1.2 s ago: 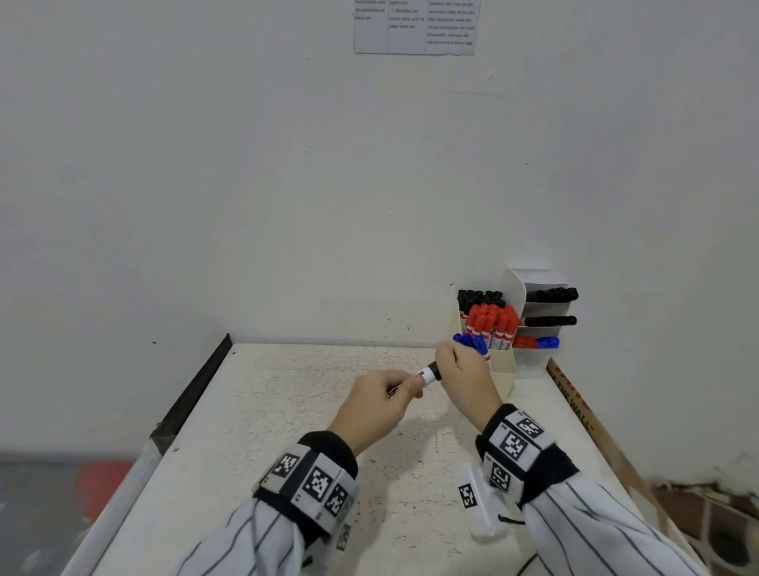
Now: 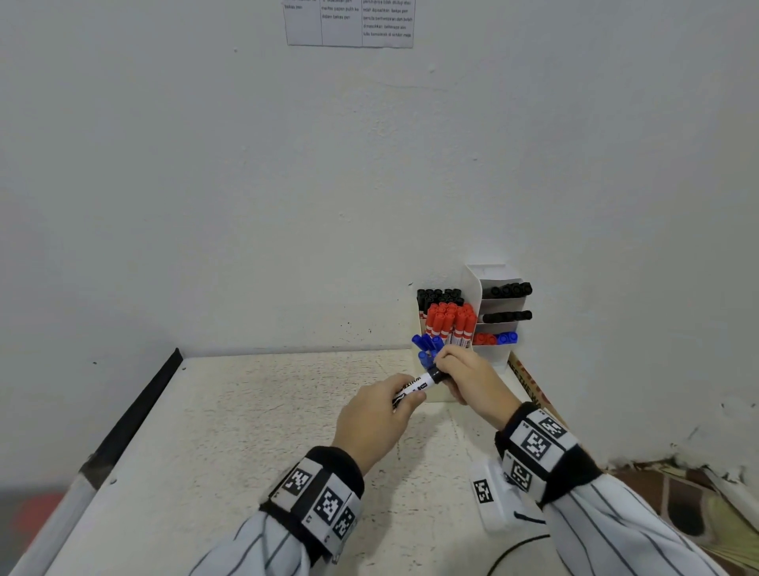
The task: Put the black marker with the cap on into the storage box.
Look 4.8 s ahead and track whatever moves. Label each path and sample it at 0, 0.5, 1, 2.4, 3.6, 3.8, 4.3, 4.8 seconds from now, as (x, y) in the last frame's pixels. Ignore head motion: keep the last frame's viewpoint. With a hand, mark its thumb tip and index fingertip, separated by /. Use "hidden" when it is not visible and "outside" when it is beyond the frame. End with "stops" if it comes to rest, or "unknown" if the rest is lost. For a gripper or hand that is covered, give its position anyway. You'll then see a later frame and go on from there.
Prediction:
black-capped white marker: (419, 385) (423, 386) (429, 390) (512, 302) hidden hidden hidden hidden
bunch of blue-capped markers: (427, 348) (427, 348) (427, 348) (433, 350) (443, 337) (445, 343) (449, 352) (447, 355)
left hand: (423, 386)/(423, 387) (430, 384)/(418, 404) (441, 389)/(422, 406) (447, 359)/(421, 329) (427, 342)/(442, 328) (438, 354)/(445, 332) (439, 365)/(446, 344) (439, 382)/(431, 343)
right hand: (439, 360)/(439, 373) (439, 343)/(438, 378) (449, 354)/(454, 378) (524, 303)/(520, 289) (451, 348)/(440, 329) (441, 361)/(445, 337) (451, 361)/(444, 346) (458, 326)/(465, 312)

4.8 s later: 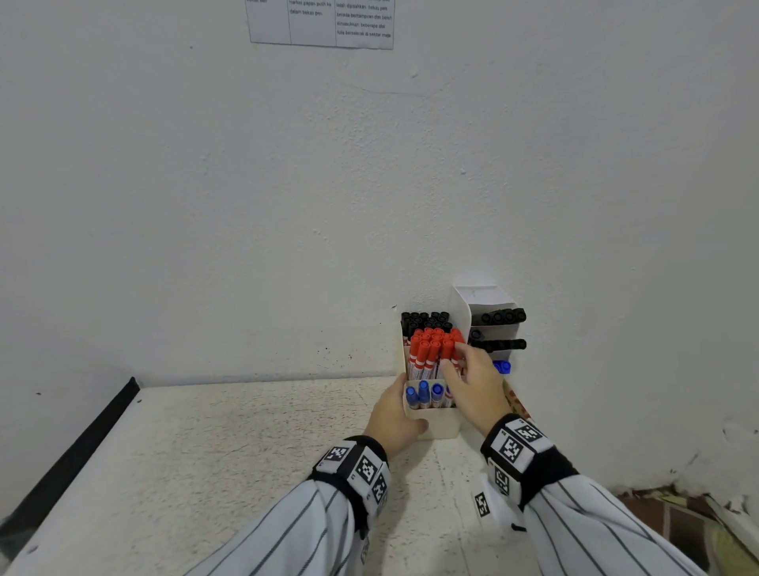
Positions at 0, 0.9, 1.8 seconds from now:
left hand: (423, 421)/(415, 375) (421, 423)/(422, 382) (409, 410)/(409, 378)
right hand: (445, 358)/(453, 340) (507, 366)/(522, 335) (467, 404)/(456, 389)

